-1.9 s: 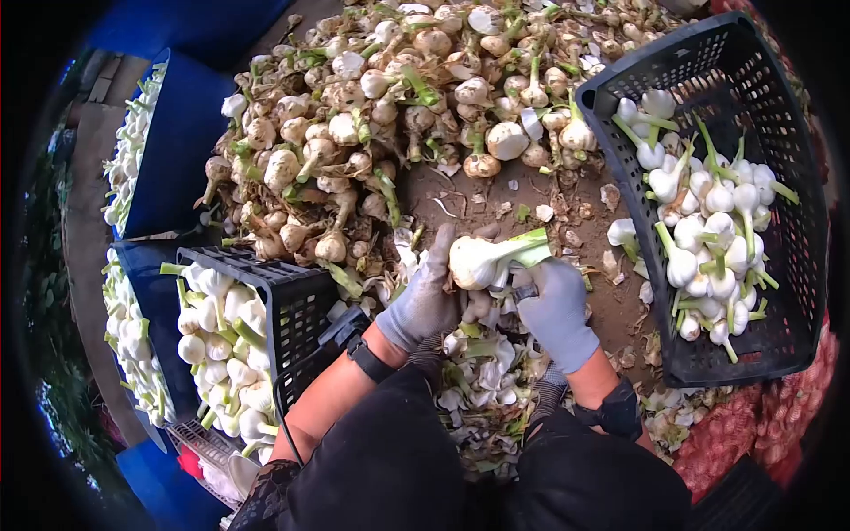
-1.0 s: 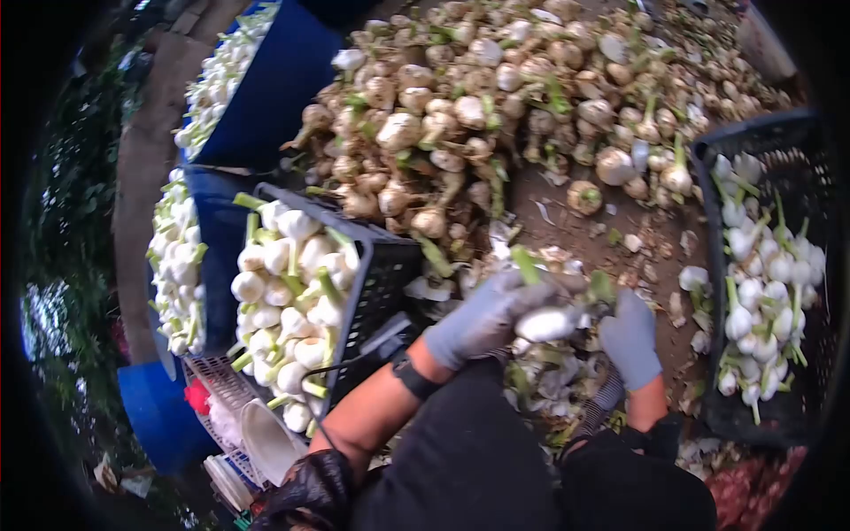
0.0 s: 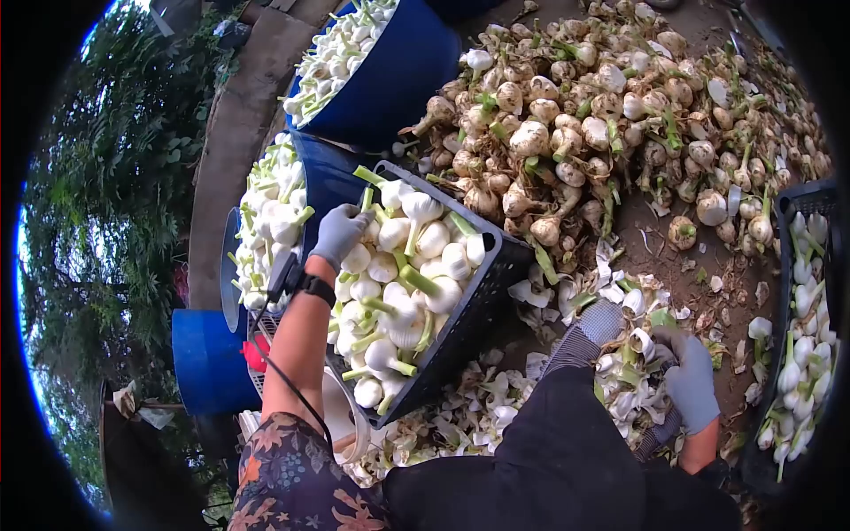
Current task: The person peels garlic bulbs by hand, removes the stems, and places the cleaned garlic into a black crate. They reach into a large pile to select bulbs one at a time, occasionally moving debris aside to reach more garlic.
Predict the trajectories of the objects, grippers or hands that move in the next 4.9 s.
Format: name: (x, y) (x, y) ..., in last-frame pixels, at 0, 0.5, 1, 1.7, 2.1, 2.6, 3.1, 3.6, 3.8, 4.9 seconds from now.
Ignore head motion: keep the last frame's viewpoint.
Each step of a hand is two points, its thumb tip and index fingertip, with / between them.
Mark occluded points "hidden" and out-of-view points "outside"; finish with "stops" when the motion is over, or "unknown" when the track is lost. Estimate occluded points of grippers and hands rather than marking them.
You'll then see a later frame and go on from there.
large garlic bulb with green stem: (359, 223) (546, 227) (628, 272) (530, 344) hidden hidden hidden hidden hidden hidden
garlic bulb with green stem: hidden hidden hidden hidden hidden (662, 228) (691, 321) (699, 290) (683, 299) (488, 217)
small knife: hidden (641, 330) hidden hidden hidden hidden (713, 338) (704, 341) (697, 346) hidden
left hand: (367, 211)/(356, 212) (512, 217)/(506, 220) (638, 298)/(599, 290) (509, 342)/(490, 323) (519, 238)/(528, 209) (654, 243)/(651, 232) (690, 348)/(713, 301) (703, 305)/(703, 266) (687, 296)/(684, 266) (469, 217)/(480, 185)
right hand: (664, 350)/(661, 332) (628, 303)/(624, 258) (672, 293)/(663, 264) (656, 297)/(646, 283) (678, 318)/(664, 280) (695, 320)/(697, 288) (712, 312)/(695, 324) (702, 322)/(705, 309) (692, 335)/(690, 320) (702, 327)/(706, 302)

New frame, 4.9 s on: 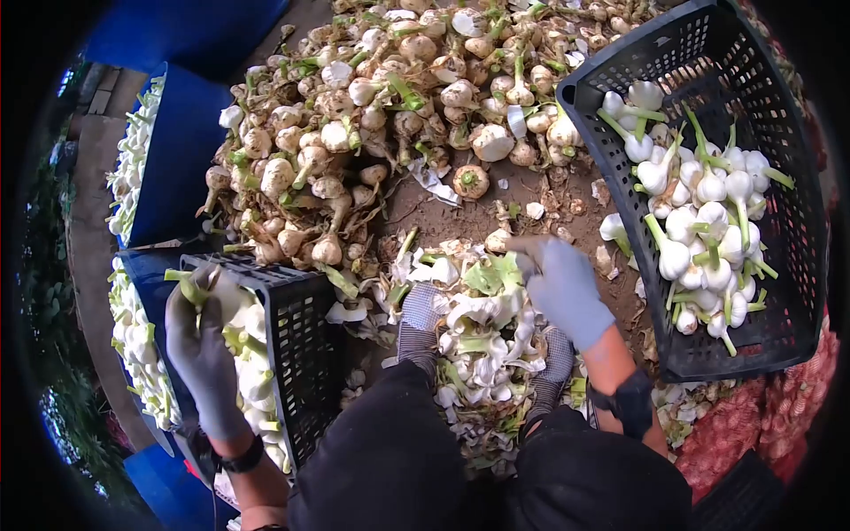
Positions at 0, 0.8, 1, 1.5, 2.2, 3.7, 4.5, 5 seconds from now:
small garlic bulb with green stem: hidden (489, 266) (488, 268) (483, 251) (473, 241) (495, 264) (362, 201) (694, 163)
small knife: hidden (520, 264) (530, 281) (521, 275) (509, 275) (527, 281) hidden hidden
left hand: (207, 301)/(202, 271) (504, 297)/(491, 228) (498, 289)/(490, 232) (480, 253)/(490, 223) (492, 260)/(480, 218) (505, 287)/(503, 236) (324, 179)/(363, 133) (671, 130)/(634, 79)
right hand: (521, 268)/(515, 241) (505, 257)/(500, 250) (507, 270)/(497, 266) (515, 263)/(513, 252) (531, 266)/(521, 237) (534, 285)/(518, 246) (537, 269)/(538, 261) (517, 288)/(510, 268)

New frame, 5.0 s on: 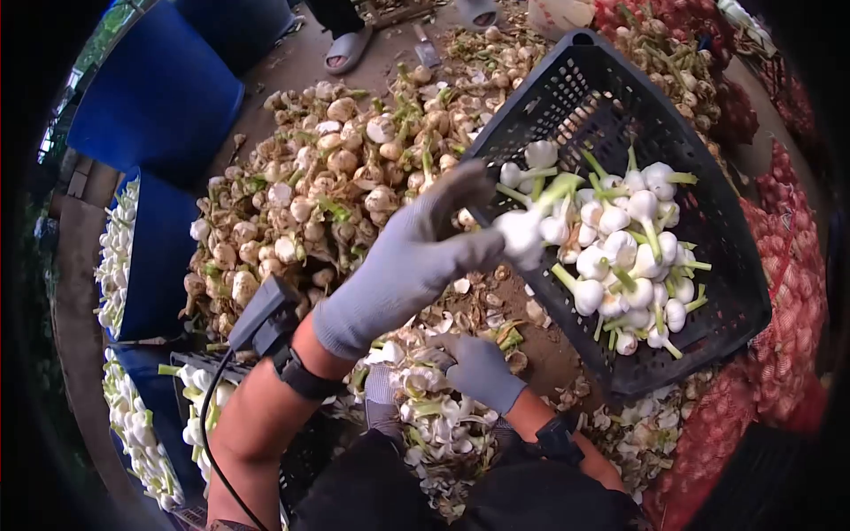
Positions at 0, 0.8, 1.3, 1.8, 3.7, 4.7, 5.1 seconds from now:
small garlic bulb with green stem: hidden (409, 329) (407, 328) (424, 329) (440, 310) (469, 322) (587, 227)
small knife: hidden (445, 322) (445, 338) (459, 331) (488, 431) (490, 339) hidden
left hand: (477, 224)/(471, 177) (419, 347)/(406, 307) (410, 344)/(411, 305) (434, 355)/(420, 299) (426, 288)/(451, 292) (451, 306)/(478, 311) (525, 255)/(520, 211)
right hand: (446, 356)/(438, 340) (429, 316)/(422, 316) (439, 335)/(439, 336) (443, 326)/(436, 318) (471, 415)/(458, 404) (485, 328)/(485, 318) (478, 356)/(471, 349)

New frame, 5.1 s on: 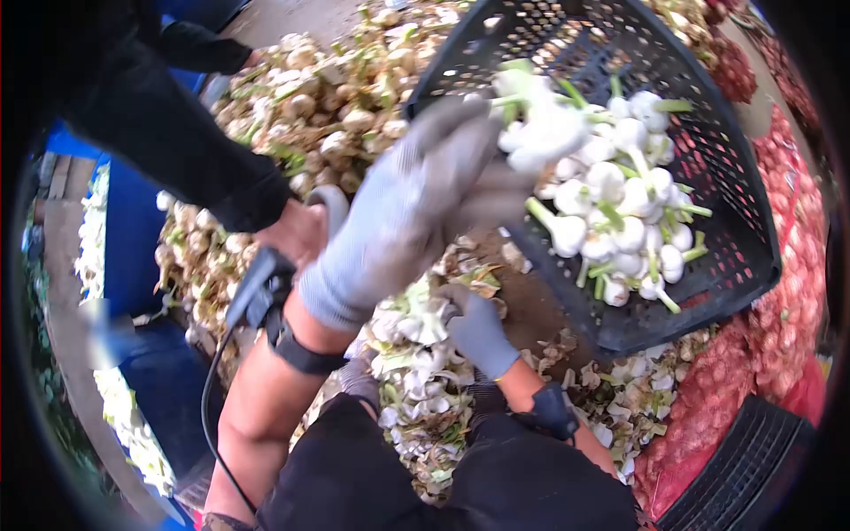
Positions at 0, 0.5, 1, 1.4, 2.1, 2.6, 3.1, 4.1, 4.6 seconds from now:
small garlic bulb with thin stem: hidden hidden hidden hidden hidden hidden (404, 320) (407, 300) (418, 286)
left hand: (458, 159)/(467, 122) (354, 241)/(362, 233) (374, 260)/(380, 248) (307, 351)/(312, 338) (341, 424)/(332, 408) (332, 402)/(318, 381) (400, 342)/(403, 291) (414, 319)/(417, 272) (424, 307)/(426, 267)
right hand: (447, 305)/(439, 297) (413, 380)/(416, 367) (555, 168)/(562, 172) (519, 201)/(516, 205) (444, 334)/(418, 320) (453, 344)/(428, 326) (419, 294)/(419, 309) (425, 280)/(427, 306) (435, 286)/(431, 290)

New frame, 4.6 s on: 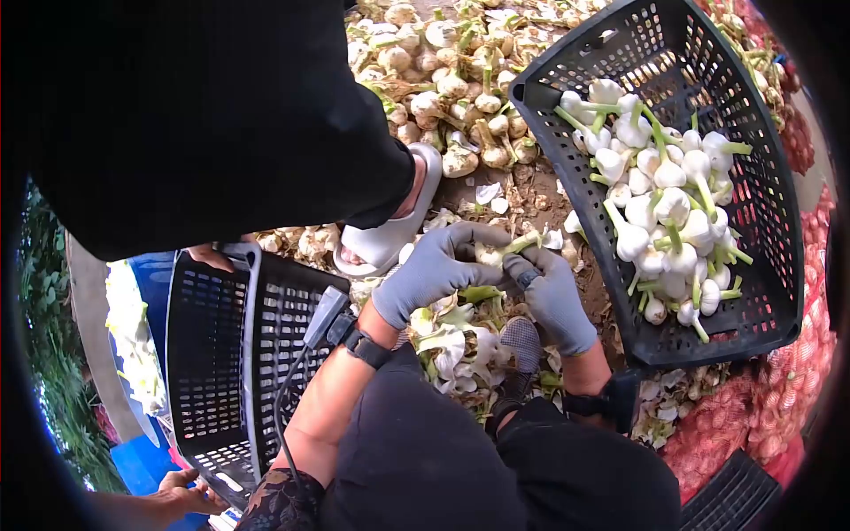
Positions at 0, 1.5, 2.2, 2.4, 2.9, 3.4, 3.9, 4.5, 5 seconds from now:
small garlic bulb with thin stem: (493, 254) (438, 235) (248, 361) (320, 313) hidden hidden hidden hidden hidden
black plastic crate: (252, 365) (252, 365) (252, 365) (252, 365) (257, 357) (245, 344) (253, 342) stops
small knife: (522, 275) hidden hidden (429, 326) (549, 303) hidden hidden hidden hidden
heap of garlic peels: (462, 352) (462, 352) (462, 352) (462, 352) (462, 352) (462, 352) (356, 447) (388, 429) (376, 507)
left hand: (497, 274)/(504, 238) (421, 217)/(445, 215) (234, 349)/(238, 346) (292, 328)/(291, 294) (291, 394)/(268, 367) (273, 384)/(257, 365) (392, 455)/(382, 445) (370, 444)/(367, 440) outside
right hand: (509, 258)/(501, 261) (497, 367)/(482, 363) (485, 306)/(454, 286) (414, 317)/(393, 266) (539, 277)/(514, 247) (440, 281)/(426, 253) (495, 194)/(480, 190) (478, 225)/(462, 222) (455, 272)/(437, 266)

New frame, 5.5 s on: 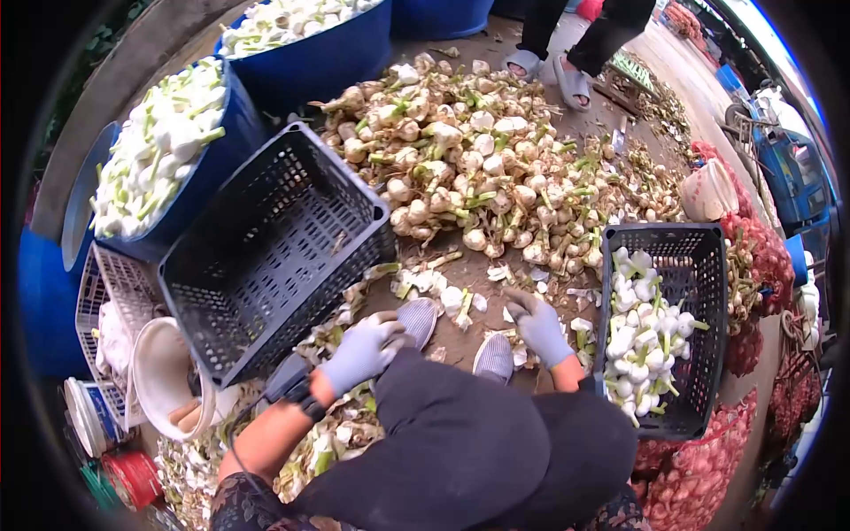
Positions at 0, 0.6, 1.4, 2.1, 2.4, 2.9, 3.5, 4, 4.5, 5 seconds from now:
large garlic bulb with pale stem: hidden (451, 267) (459, 279) (450, 283) (455, 285) (456, 297) (408, 270) (434, 280) (265, 233) (290, 246)
small knife: hidden (484, 275) (490, 288) (476, 293) (489, 291) (477, 313) (470, 321) (477, 279) (471, 280) (466, 280)
left hand: (399, 343)/(403, 326) (466, 266)/(462, 249) (469, 263)/(471, 246) (453, 246)/(473, 255) (477, 287)/(472, 259) (480, 292)/(475, 274) (411, 224)/(421, 231) (439, 272)/(440, 255) (302, 232)/(295, 199) (436, 296)/(434, 257)
right hand: (513, 307)/(507, 289) (476, 271)/(478, 250) (491, 278)/(486, 279) (477, 287)/(478, 287) (483, 282)/(478, 276) (478, 308)/(467, 300) (458, 318)/(457, 296) (464, 263)/(456, 258) (420, 282)/(415, 274) (456, 265)/(448, 257)

